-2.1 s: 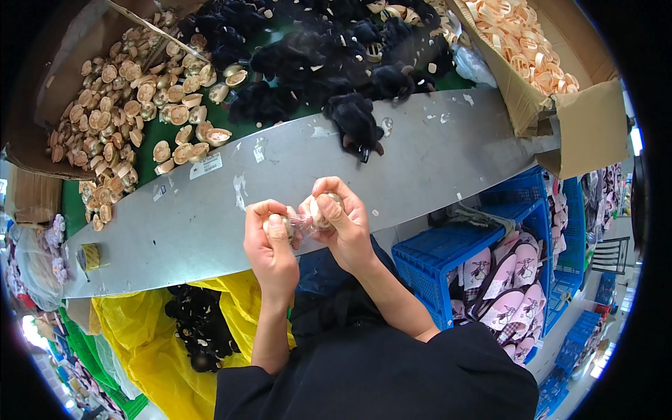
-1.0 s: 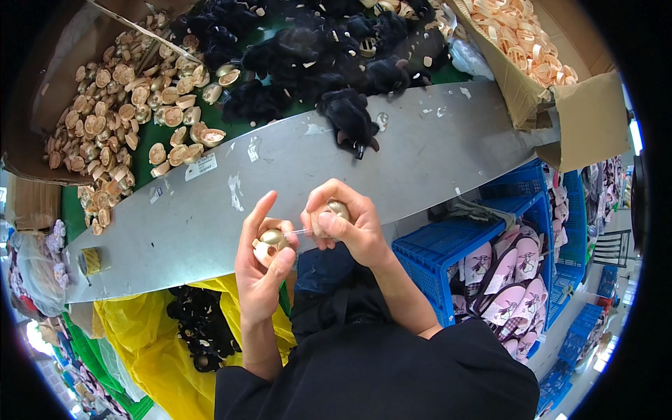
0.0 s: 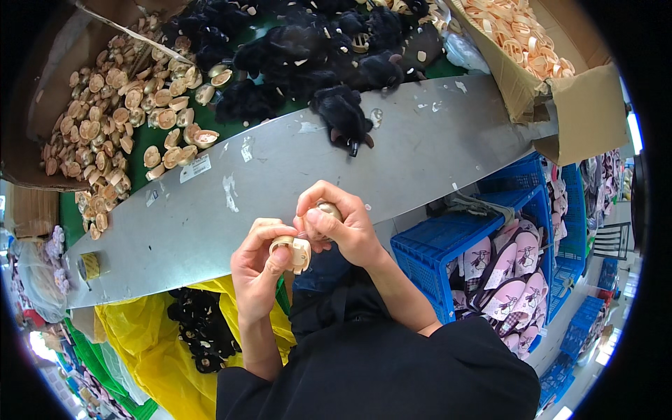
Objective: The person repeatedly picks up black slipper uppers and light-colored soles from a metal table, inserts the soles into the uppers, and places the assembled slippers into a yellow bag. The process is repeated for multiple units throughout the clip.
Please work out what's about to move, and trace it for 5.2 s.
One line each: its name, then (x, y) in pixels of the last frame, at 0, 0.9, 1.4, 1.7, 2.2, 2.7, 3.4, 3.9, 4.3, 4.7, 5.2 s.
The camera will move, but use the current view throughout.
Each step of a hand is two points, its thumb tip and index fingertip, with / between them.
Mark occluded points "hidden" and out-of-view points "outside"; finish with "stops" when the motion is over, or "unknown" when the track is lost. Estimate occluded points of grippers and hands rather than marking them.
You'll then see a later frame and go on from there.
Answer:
gold doll face shell: (291, 253) (286, 247) (284, 244) (283, 243) (280, 241) (276, 238) (221, 233) (214, 237) (216, 224) (183, 214) hidden
gold doll face shell: (324, 217) (319, 216) (317, 215) (316, 214) (315, 213) (315, 211) (348, 187) (353, 188) (357, 187) (362, 201) (365, 206)
left hand: (288, 252)/(290, 231) (279, 239)/(284, 228) (274, 237)/(280, 227) (273, 235)/(279, 225) (270, 231)/(277, 222) (265, 230)/(272, 220) (206, 236)/(215, 222) (212, 237)/(197, 219) (213, 226)/(203, 211) (174, 212)/(163, 198) (246, 97)/(235, 92)
right hand: (313, 215)/(303, 214) (310, 209)/(299, 209) (313, 207)/(300, 208) (314, 206)/(299, 205) (315, 205)/(302, 200) (316, 203)/(302, 197) (360, 173)/(348, 169) (362, 172)/(353, 171) (365, 169)/(356, 171) (375, 167)/(363, 192) (362, 172)/(356, 168)

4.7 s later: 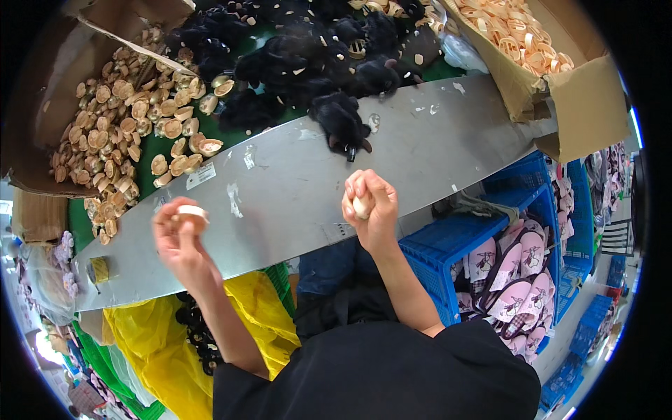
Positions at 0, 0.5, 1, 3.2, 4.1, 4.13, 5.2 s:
gold doll face shell: (361, 205) (364, 209) (397, 220) (365, 232) (365, 233) (368, 232) (353, 231)
black plush doll cover: (250, 110) (250, 110) (267, 99) (330, 249) (327, 258) (328, 257) (320, 254)
left hand: (181, 216)/(170, 203) (249, 105)/(239, 101) (246, 106)/(248, 92) (332, 268)/(319, 232) (313, 269)/(288, 227) (312, 270)/(287, 229) (326, 254)/(311, 236)
right hand: (373, 171)/(362, 196) (361, 177)/(355, 172) (401, 186)/(381, 193) (335, 221)/(346, 234) (334, 222)/(342, 229) (334, 223)/(342, 229) (324, 228)/(336, 230)

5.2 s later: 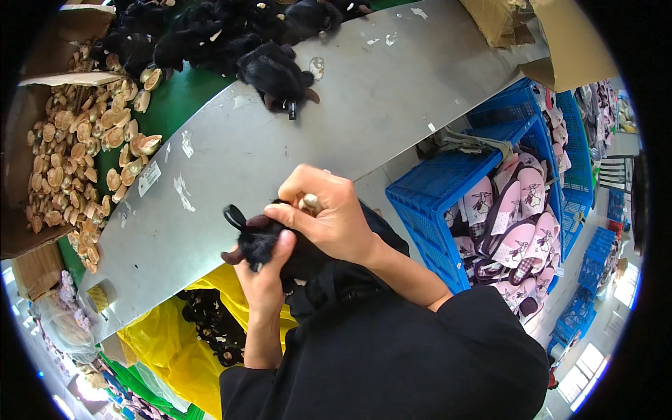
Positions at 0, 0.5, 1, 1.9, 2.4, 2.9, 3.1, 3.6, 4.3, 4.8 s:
gold doll face shell: (310, 204) (315, 240) (268, 240) (298, 232) (264, 235) (272, 235) (255, 225) (256, 217) (280, 202) (270, 186)
black plush doll cover: (273, 241) (267, 241) (249, 237) (260, 251) (251, 231) (258, 256) (258, 260) (242, 238) (255, 225) (268, 213)
left hand: (287, 234)/(269, 217) (263, 230)/(250, 204) (259, 243)/(244, 220) (257, 254)/(247, 235) (265, 243)/(258, 226) (262, 259)/(270, 243) (260, 269)/(276, 244) (253, 245)/(252, 229) (251, 232)/(253, 216) (274, 209)/(266, 214)
right hand: (275, 208)/(290, 207) (341, 178)/(292, 206) (253, 272)/(259, 197) (270, 238)/(278, 210) (267, 268)/(248, 199) (261, 263)/(269, 214) (246, 261)/(260, 205) (252, 246)/(266, 191) (258, 226)/(280, 179) (257, 186)/(267, 167)

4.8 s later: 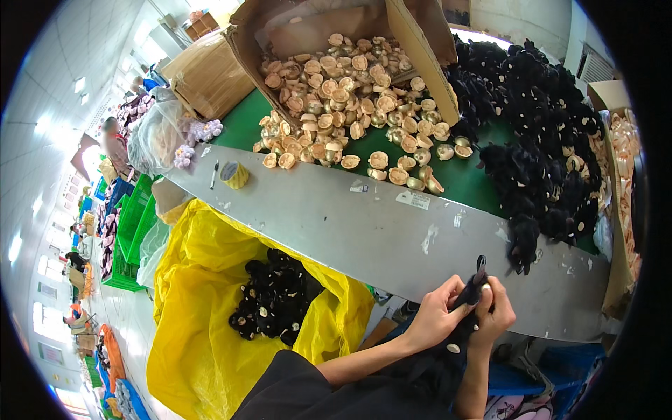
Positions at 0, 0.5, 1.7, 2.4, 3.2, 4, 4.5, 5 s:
gold doll face shell: (485, 291) (482, 317) (464, 338) hidden hidden hidden hidden hidden
black plush doll cover: (467, 301) (471, 308) (472, 331) (459, 359) (493, 338) (478, 330) (492, 319) (502, 314)
left hand: (472, 303)/(464, 300) (470, 322)/(471, 306) (458, 330)/(472, 311) (470, 368)/(453, 359) (479, 343)/(490, 301) (476, 329)/(476, 305) (497, 325)/(488, 285) (488, 316)/(484, 313)
right hand: (486, 286)/(489, 280) (491, 328)/(474, 302) (450, 344)/(473, 326) (448, 369)/(462, 367) (480, 349)/(496, 344) (471, 336)/(491, 327) (476, 338)/(500, 321) (506, 314)/(525, 288)

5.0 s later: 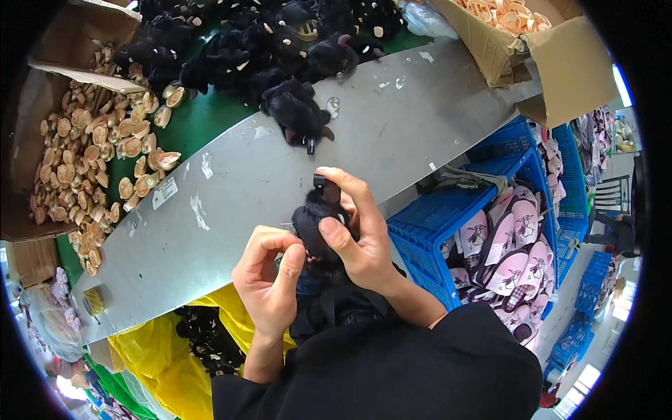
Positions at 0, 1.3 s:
black plush doll cover: (319, 229) (309, 270)
left hand: (301, 248)/(296, 247) (313, 290)/(310, 241)
right hand: (320, 228)/(326, 170) (317, 245)/(312, 256)

